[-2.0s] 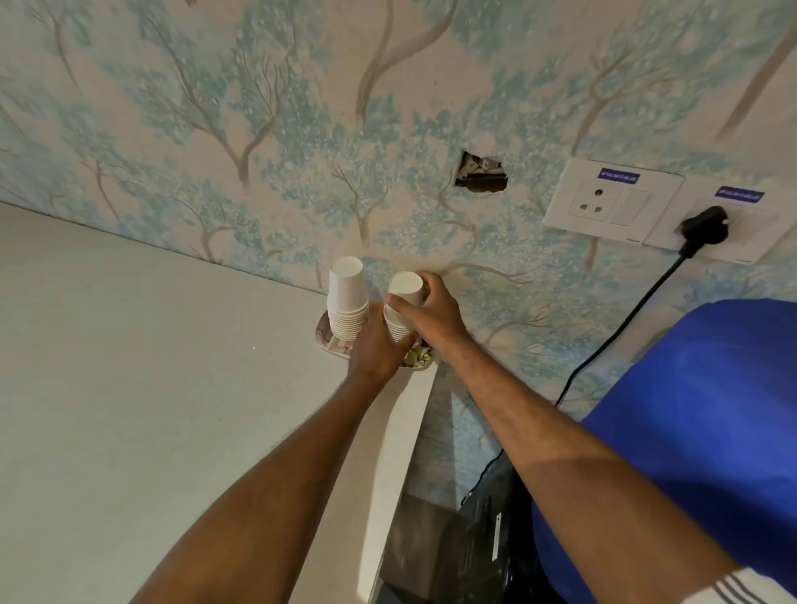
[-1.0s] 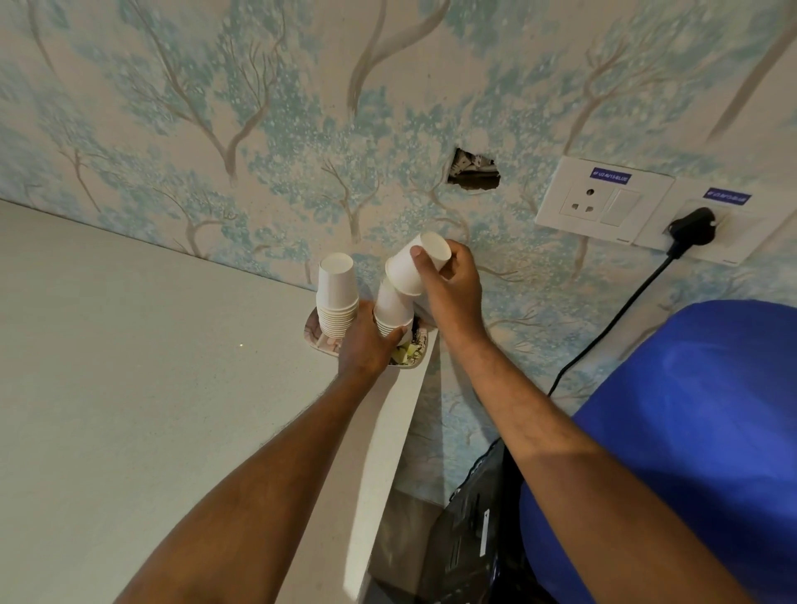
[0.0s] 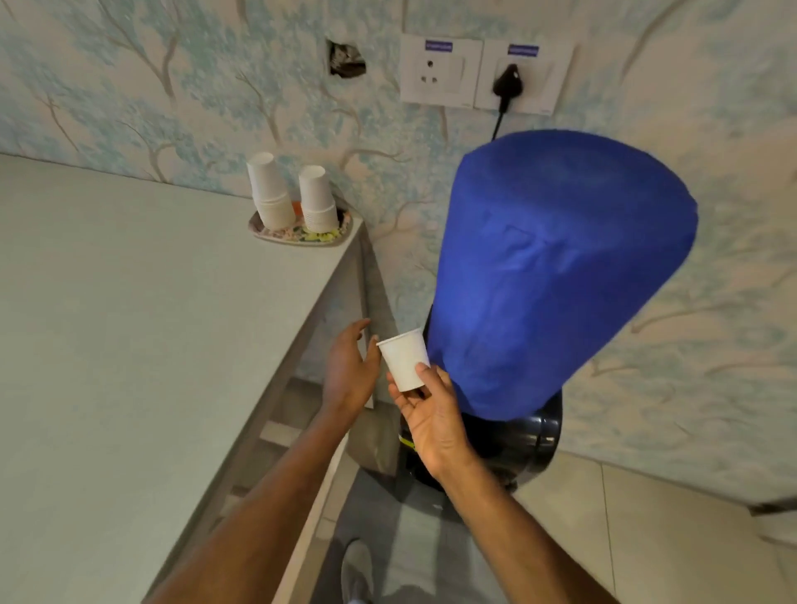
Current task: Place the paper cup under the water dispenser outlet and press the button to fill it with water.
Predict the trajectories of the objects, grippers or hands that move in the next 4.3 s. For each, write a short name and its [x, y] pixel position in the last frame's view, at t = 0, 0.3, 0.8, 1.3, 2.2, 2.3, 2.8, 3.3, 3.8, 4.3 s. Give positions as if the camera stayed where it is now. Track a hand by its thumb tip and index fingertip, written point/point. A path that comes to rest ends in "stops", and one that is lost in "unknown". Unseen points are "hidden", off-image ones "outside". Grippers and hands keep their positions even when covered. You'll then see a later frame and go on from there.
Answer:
white paper cup: [406, 359] [443, 457] [450, 510] [459, 510] [452, 481] stops
left hand: [377, 343]/[367, 323] [407, 415]/[400, 392] [425, 474]/[417, 449] [419, 442]/[412, 409] [419, 446]/[408, 411] stops
right hand: [417, 374]/[416, 367] [438, 470]/[444, 458] [434, 533]/[457, 505] [441, 530]/[467, 507] [442, 490]/[466, 467] [442, 490]/[466, 467] [446, 501]/[472, 487] [464, 482]/[471, 481] [460, 473]/[471, 475] [459, 469]/[472, 476]

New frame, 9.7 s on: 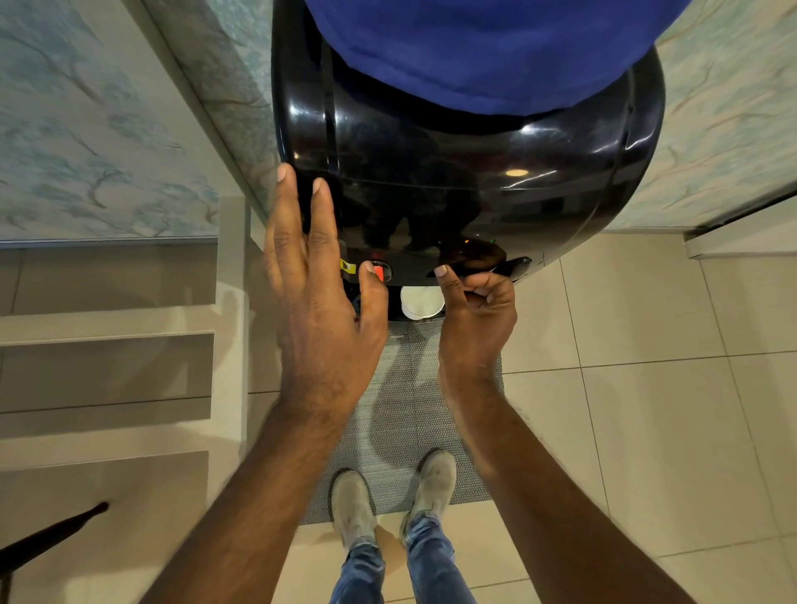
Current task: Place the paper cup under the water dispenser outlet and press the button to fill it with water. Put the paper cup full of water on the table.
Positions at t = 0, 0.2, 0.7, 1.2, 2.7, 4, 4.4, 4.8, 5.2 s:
white paper cup: [422, 301] [422, 301] [422, 301] [422, 301] [422, 303] [517, 367] hidden hidden hidden
left hand: [359, 259]/[306, 180] [357, 260]/[306, 180] [357, 263]/[305, 181] [357, 261]/[305, 180] [359, 265]/[307, 194] [370, 326]/[287, 183] unknown
right hand: [441, 274]/[465, 282] [441, 274]/[466, 282] [441, 275]/[464, 282] [440, 276]/[465, 282] [399, 310]/[430, 285] [458, 389]/[519, 333] [587, 483]/outside unknown

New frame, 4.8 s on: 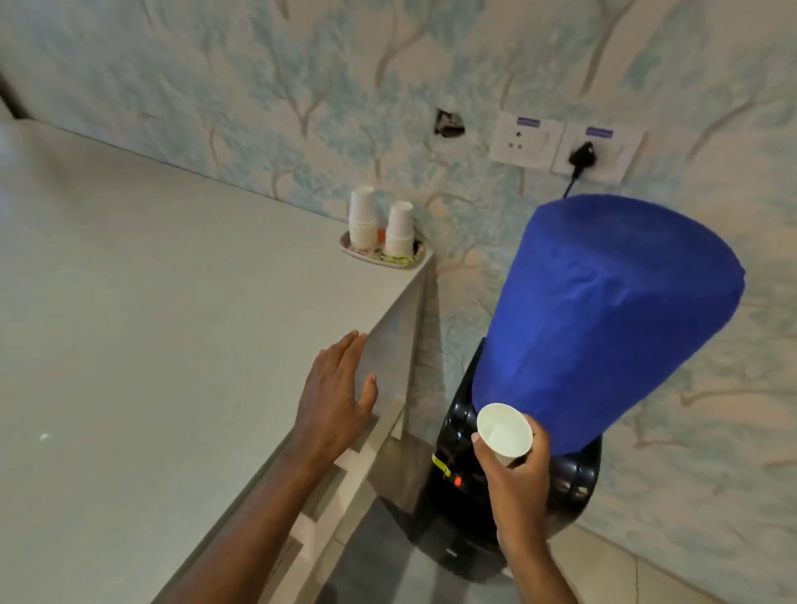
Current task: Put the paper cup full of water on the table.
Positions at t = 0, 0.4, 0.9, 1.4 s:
white paper cup: [504, 432] [426, 337] [347, 308] [331, 310]
left hand: [371, 376]/[359, 335] [311, 337]/[297, 307] [292, 344]/[276, 316] [291, 346]/[280, 321]
right hand: [470, 439]/[515, 417] [398, 349]/[432, 323] [321, 321]/[352, 296] [305, 321]/[339, 298]

